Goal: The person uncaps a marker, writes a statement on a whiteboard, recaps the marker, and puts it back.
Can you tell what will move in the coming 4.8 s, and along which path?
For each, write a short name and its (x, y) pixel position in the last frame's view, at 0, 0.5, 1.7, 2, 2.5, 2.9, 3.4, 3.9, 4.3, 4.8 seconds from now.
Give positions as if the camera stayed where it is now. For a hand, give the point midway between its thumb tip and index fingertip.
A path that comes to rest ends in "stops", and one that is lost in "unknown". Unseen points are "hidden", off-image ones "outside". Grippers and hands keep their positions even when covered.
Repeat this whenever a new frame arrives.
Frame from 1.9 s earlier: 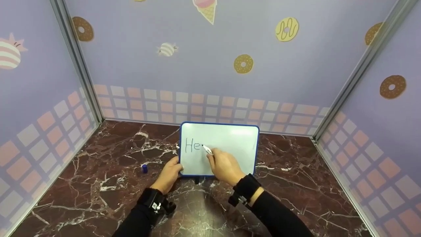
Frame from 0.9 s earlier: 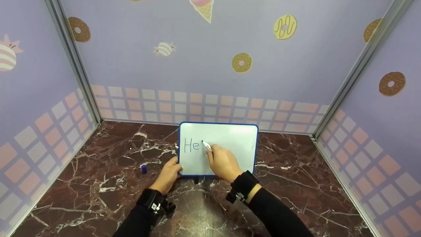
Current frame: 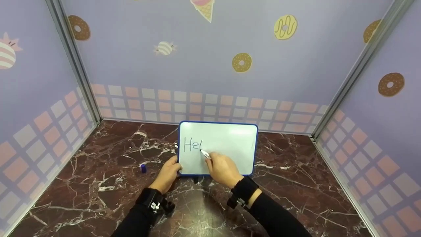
white whiteboard marker: (207, 155) (208, 155) (210, 146) (210, 146) (210, 149) (209, 153) (210, 155) (210, 153) (212, 152) (214, 152)
right hand: (205, 158) (207, 158) (208, 149) (208, 148) (208, 152) (208, 156) (209, 158) (209, 156) (210, 155) (212, 155)

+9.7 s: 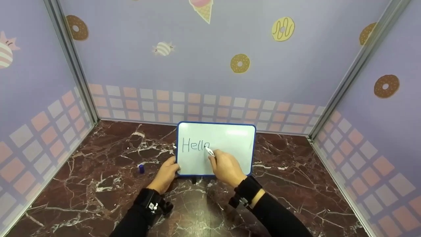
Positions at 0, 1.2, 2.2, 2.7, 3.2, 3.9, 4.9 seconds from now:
white whiteboard marker: (210, 152) (217, 150) (219, 148) (219, 149) (219, 153) (220, 155) (221, 150)
right hand: (209, 155) (216, 153) (217, 151) (217, 151) (218, 156) (219, 158) (220, 152)

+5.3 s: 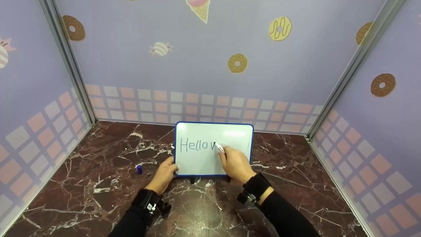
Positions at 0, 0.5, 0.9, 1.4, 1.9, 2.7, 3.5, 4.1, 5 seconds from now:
right hand: (218, 150) (219, 150) (218, 152) (220, 156) (220, 156) (221, 153) (222, 151) (222, 150) (226, 155)

